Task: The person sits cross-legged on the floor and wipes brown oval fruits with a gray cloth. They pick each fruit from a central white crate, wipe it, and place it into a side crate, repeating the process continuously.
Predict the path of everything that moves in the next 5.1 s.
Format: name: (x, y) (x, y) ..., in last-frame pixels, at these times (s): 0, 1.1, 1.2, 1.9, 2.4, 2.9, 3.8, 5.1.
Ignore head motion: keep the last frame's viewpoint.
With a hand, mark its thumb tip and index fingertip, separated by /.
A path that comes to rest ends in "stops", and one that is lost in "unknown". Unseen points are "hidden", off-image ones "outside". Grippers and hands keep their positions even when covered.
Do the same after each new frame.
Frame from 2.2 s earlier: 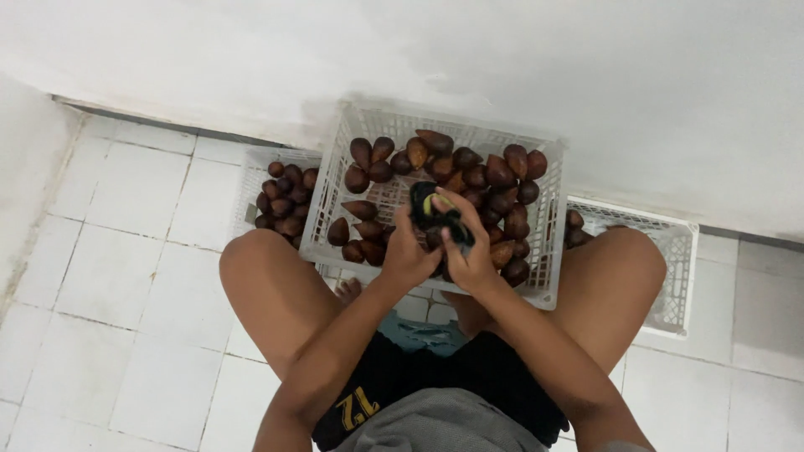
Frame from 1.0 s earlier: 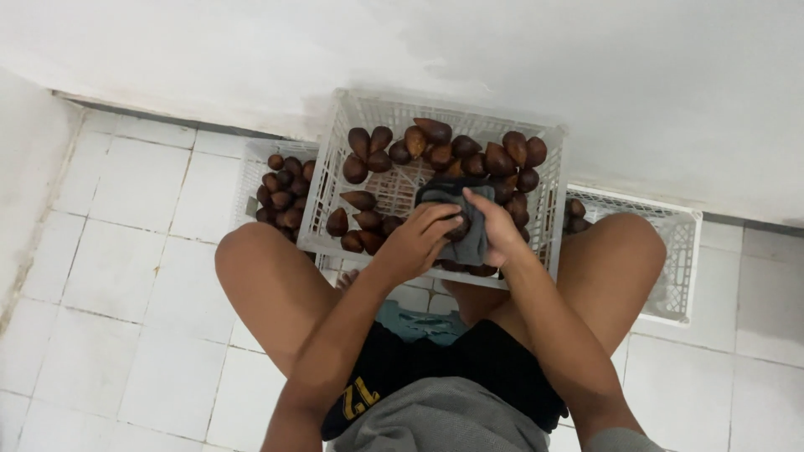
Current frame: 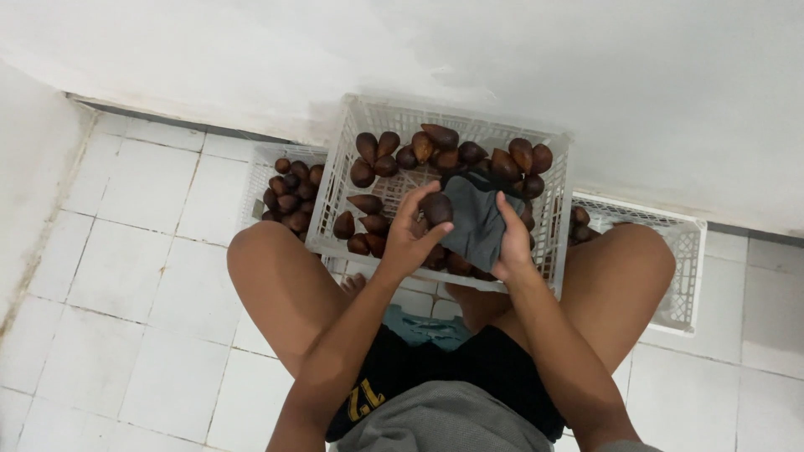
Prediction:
gray cloth with black trim: (477, 220) (504, 212) (486, 224) (493, 209) (483, 211) (444, 228) (446, 233) (489, 223)
brown oval fruit: (436, 210) (454, 222) (450, 224) (450, 219) (446, 218) hidden hidden (461, 237)
left hand: (448, 222)/(436, 187) (458, 239)/(445, 211) (458, 238)/(444, 212) (456, 234)/(437, 210) (456, 233)/(439, 205) (450, 238)/(447, 207) (456, 234)/(448, 209) (462, 250)/(464, 220)
right hand: (498, 189)/(473, 190) (526, 216)/(520, 217) (485, 251)/(487, 192) (519, 192)/(502, 191) (524, 198)/(486, 184) (437, 241)/(442, 198) (448, 259)/(450, 205) (488, 207)/(489, 200)

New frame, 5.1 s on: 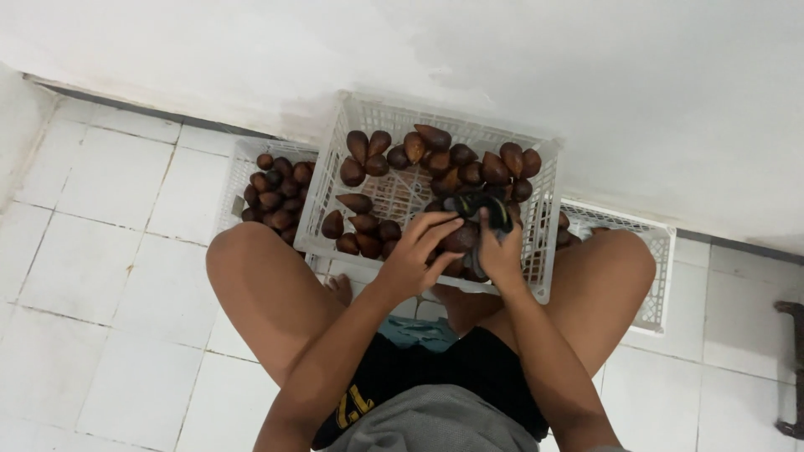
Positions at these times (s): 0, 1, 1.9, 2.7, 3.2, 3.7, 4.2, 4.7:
gray cloth with black trim: (484, 223) (475, 231) (428, 211) (251, 244) (229, 219) (278, 257) (286, 247) (229, 220)
brown oval fruit: (460, 236) (459, 252) (388, 232) (246, 266) (211, 224) hidden hidden hidden
left hand: (460, 249)/(464, 219) (457, 258)/(464, 245) (400, 250)/(380, 223) (249, 271)/(239, 259) (158, 227)/(134, 201) (187, 217)/(171, 204) (192, 208)/(174, 196) (180, 208)/(170, 202)
right hand: (483, 207)/(483, 200) (493, 204)/(486, 218) (474, 195)/(427, 189) (239, 227)/(247, 220) (207, 210)/(220, 217) (260, 252)/(286, 256) (266, 243)/(283, 249) (214, 209)/(222, 213)

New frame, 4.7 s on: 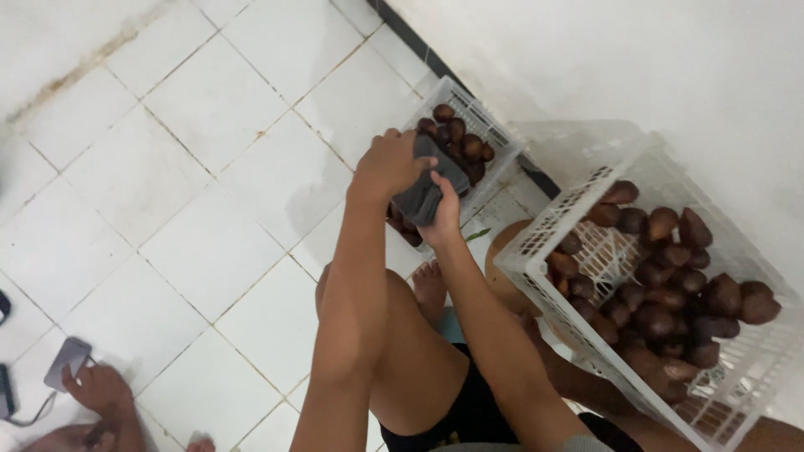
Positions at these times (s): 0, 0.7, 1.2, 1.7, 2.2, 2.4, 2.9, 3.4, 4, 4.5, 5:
gray cloth with black trim: (430, 182) (685, 275) (798, 350) outside outside (743, 344) (765, 390) outside outside (787, 400) (754, 384)
brown oval fruit: (582, 286) (582, 286) (582, 286) (566, 283) (694, 307) (721, 333) (726, 382) (718, 369) (760, 417) (744, 389) (694, 380)
left hand: (430, 163)/(410, 142) (491, 203)/(515, 188) (578, 275)/(595, 268) (563, 282)/(580, 279) (678, 316)/(692, 286) (717, 352)/(706, 311) (721, 387)/(742, 376) (723, 386)/(706, 351) (771, 436)/(758, 401) (731, 402)/(745, 373) (717, 390)/(698, 359)
right hand: (430, 167)/(421, 168) (723, 284)/(679, 284) outside outside outside (772, 363)/(758, 358) (792, 392)/(744, 362) outside outside/(774, 400) outside (789, 421)/(734, 357)

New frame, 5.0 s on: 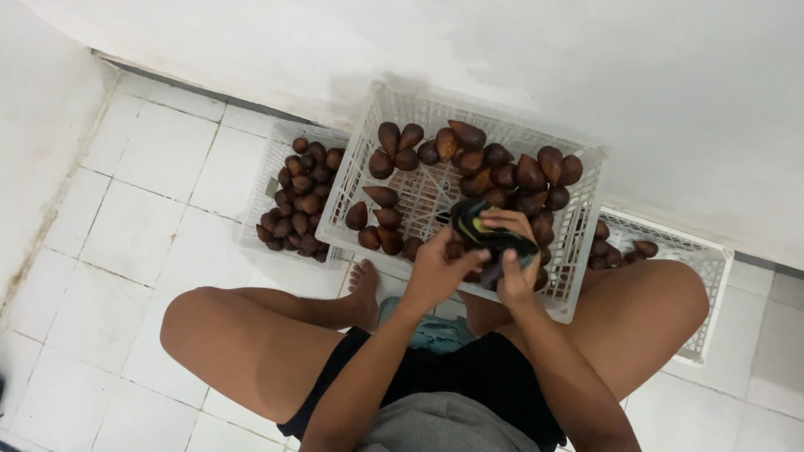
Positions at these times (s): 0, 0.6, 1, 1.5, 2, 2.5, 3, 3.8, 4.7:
gray cloth with black trim: (492, 234) (520, 232) (523, 233) (505, 232) (505, 231) (516, 226) (481, 234) (418, 237) (291, 197)
brown oval fruit: (472, 255) (479, 245) (489, 256) (456, 228) (488, 242) (474, 236) (470, 252) hidden (307, 228)
left hand: (486, 253)/(477, 235) (475, 254)/(478, 232) (477, 259)/(491, 249) (463, 239)/(452, 213) (490, 257)/(481, 239) (468, 240)/(464, 234) (463, 255)/(463, 259) (412, 257)/(409, 257) (308, 208)/(311, 185)
right hand: (514, 250)/(483, 220) (530, 206)/(535, 216) (533, 209)/(519, 241) (538, 195)/(510, 198) (525, 207)/(511, 198) (543, 243)/(527, 202) (485, 209)/(492, 212) (424, 228)/(406, 217) (292, 226)/(293, 185)

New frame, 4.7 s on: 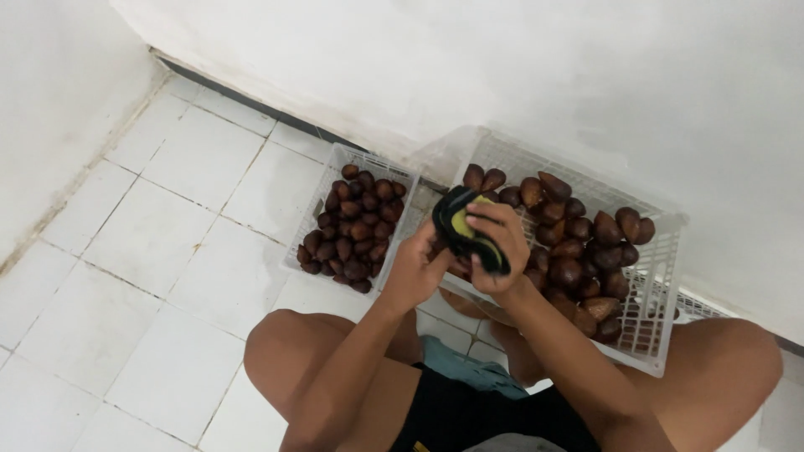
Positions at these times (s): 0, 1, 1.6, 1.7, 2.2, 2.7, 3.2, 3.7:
gray cloth with black trim: (469, 230) (357, 216) (366, 268) (370, 265) (364, 260) (353, 262) (488, 278) (576, 280)
brown oval fruit: (457, 261) (328, 213) hidden hidden hidden hidden hidden hidden
left hand: (455, 241)/(460, 219) (309, 211)/(310, 196) (281, 197)/(283, 194) (283, 201)/(281, 194) (292, 207)/(300, 197) (307, 198)/(323, 219) (459, 247)/(444, 227) (601, 288)/(552, 252)
right hand: (471, 258)/(465, 218) (340, 213)/(350, 197) (372, 246)/(365, 259) (377, 249)/(371, 258) (358, 245)/(369, 253) (365, 263)/(359, 268) (517, 265)/(500, 258) (588, 271)/(571, 252)

